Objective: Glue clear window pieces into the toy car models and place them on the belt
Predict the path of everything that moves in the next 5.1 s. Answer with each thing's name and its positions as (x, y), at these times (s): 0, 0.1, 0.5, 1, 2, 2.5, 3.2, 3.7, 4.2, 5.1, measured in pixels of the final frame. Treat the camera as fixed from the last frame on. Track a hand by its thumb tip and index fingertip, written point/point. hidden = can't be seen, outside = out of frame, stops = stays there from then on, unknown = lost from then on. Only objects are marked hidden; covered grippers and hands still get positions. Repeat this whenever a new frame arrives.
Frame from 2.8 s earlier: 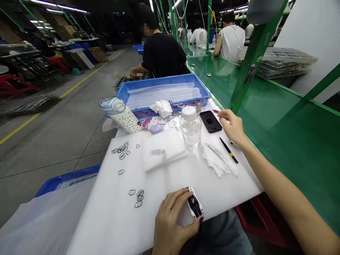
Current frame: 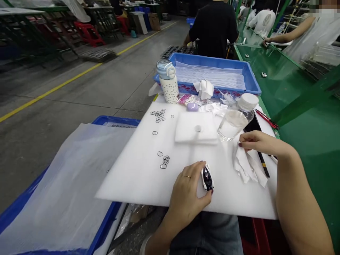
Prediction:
white wiping cloth: (249, 164) (247, 162) (245, 212) (229, 187) (288, 119) (312, 89) (294, 79) (279, 96) (224, 184) hidden
clear bottle with white cap: (235, 120) (235, 120) (235, 120) (235, 120) (235, 120) (262, 109) (253, 104) (235, 111) stops
clear black-rimmed window piece: hidden hidden hidden hidden hidden hidden hidden hidden (193, 185) (207, 179)
left hand: (205, 188)/(207, 163) (204, 188)/(206, 163) (232, 197)/(230, 204) (220, 183)/(214, 193) (162, 161)/(166, 163) (182, 180)/(186, 183) (181, 180)/(185, 182) (199, 186)/(200, 182) (196, 182)/(200, 179) (204, 180)/(207, 177)
right hand: (239, 146)/(247, 149) (243, 145)/(250, 149) (261, 199)/(262, 193) (225, 169)/(234, 180) (305, 86)/(302, 95) (314, 81)/(309, 83) (296, 77)/(292, 78) outside/(311, 76) (214, 186)/(214, 185) (217, 178)/(212, 178)

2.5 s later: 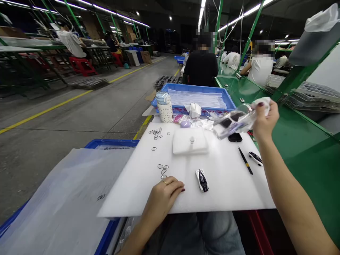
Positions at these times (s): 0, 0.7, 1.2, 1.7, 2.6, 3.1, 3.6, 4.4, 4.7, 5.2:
white and black toy car: (202, 181) (202, 181) (202, 181) (202, 181) (201, 179) (202, 178) (203, 176) (202, 174) (202, 173) (200, 175)
white wiping cloth: (260, 107) (250, 102) (242, 113) (216, 183) hidden hidden hidden hidden hidden hidden
clear bottle with white cap: (235, 122) (229, 119) (218, 124) stops
clear black-rimmed window piece: hidden hidden hidden (191, 167) (202, 171) (201, 170) (206, 168) (203, 169) (203, 170) (200, 173)
left hand: (181, 185)/(185, 188) (180, 185)/(184, 188) (196, 185)/(196, 183) (194, 179)/(196, 178) (200, 182)/(202, 178) (199, 183)/(201, 175) (198, 183)/(201, 176) (198, 183)/(202, 176) (198, 185)/(202, 178) (198, 187)/(202, 177)
right hand: (257, 104)/(256, 104) (248, 102)/(248, 102) (256, 83)/(252, 102) (207, 181)/(207, 181) (211, 180)/(206, 181) (209, 180)/(206, 181) (210, 180)/(206, 182) (206, 179)/(207, 182) (209, 177)/(207, 182) (210, 173)/(210, 174)

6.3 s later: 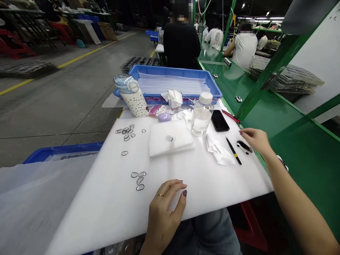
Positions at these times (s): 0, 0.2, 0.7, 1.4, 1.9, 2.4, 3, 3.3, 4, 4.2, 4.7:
white wiping cloth: (219, 149) (219, 149) (219, 149) (201, 157) (204, 158) stops
black tweezers with yellow band: (234, 151) (234, 151) (234, 151) (208, 159) (202, 156) stops
clear black-rimmed window piece: (268, 173) (293, 173) (293, 173) (293, 173) (293, 173) (293, 173) (293, 173) (293, 173) (293, 173) (293, 173) hidden
left hand: (180, 191)/(186, 188) (181, 191)/(186, 188) (182, 190)/(187, 188) (183, 190)/(188, 187) (187, 190)/(190, 187) (205, 184)/(190, 182) (202, 181)/(191, 181) (204, 179)/(191, 181) (201, 180)/(191, 181) stops
right hand: (244, 134)/(241, 133) (227, 126)/(227, 127) (228, 123)/(229, 128) (207, 148)/(210, 153) (224, 117)/(224, 118) unknown

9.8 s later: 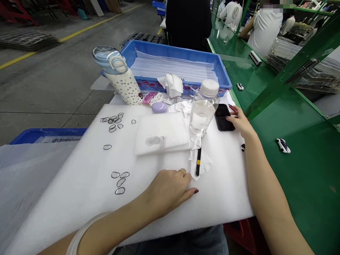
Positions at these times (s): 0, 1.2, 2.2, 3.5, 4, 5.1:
white and black toy car: (283, 146) (283, 146) (174, 192) (183, 206) (182, 204) (180, 206)
clear glue syringe: (154, 141) (154, 141) (154, 141) (222, 213) (206, 222) (201, 223)
left hand: (192, 187)/(182, 187) (192, 187)/(184, 187) (158, 215)/(167, 197) (184, 219)/(181, 199) (183, 214)/(180, 200) (184, 214)/(179, 200)
right hand: (227, 119)/(230, 106) (279, 137)/(281, 130) (163, 164)/(171, 158) (204, 204)/(204, 215) (234, 240)/(207, 232) (220, 228)/(204, 235)

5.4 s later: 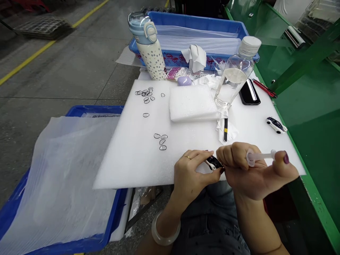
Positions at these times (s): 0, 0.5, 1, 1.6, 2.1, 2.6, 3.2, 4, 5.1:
white and black toy car: (214, 162) (210, 169) (203, 155) (204, 155) (205, 158) stops
white and black toy car: (273, 81) (273, 81) (273, 81) (273, 81) (273, 81) (273, 81) (304, 95) (255, 137) (255, 137)
white wiping cloth: (227, 130) (227, 130) (227, 130) (227, 130) (227, 130) (251, 133) (211, 139) (199, 147) (232, 174)
black tweezers with yellow band: (226, 127) (226, 127) (231, 128) (273, 129) (298, 137) (279, 152) stops
clear glue syringe: (252, 157) (201, 89) stops
left hand: (219, 166)/(215, 155) (210, 176)/(214, 157) (204, 161)/(207, 148) (206, 162)/(204, 145) (219, 154)/(218, 142) (248, 129)/(244, 129) (225, 116)/(210, 118) (192, 140)/(182, 142) (212, 150)/(208, 146)
right hand: (285, 150)/(250, 172) (211, 69)/(204, 85) (228, 128)/(231, 132) (270, 133)/(272, 139) (305, 148)/(300, 151) outside/(331, 129) (293, 103)/(296, 99) (228, 144)/(212, 151) (248, 134)/(241, 151)

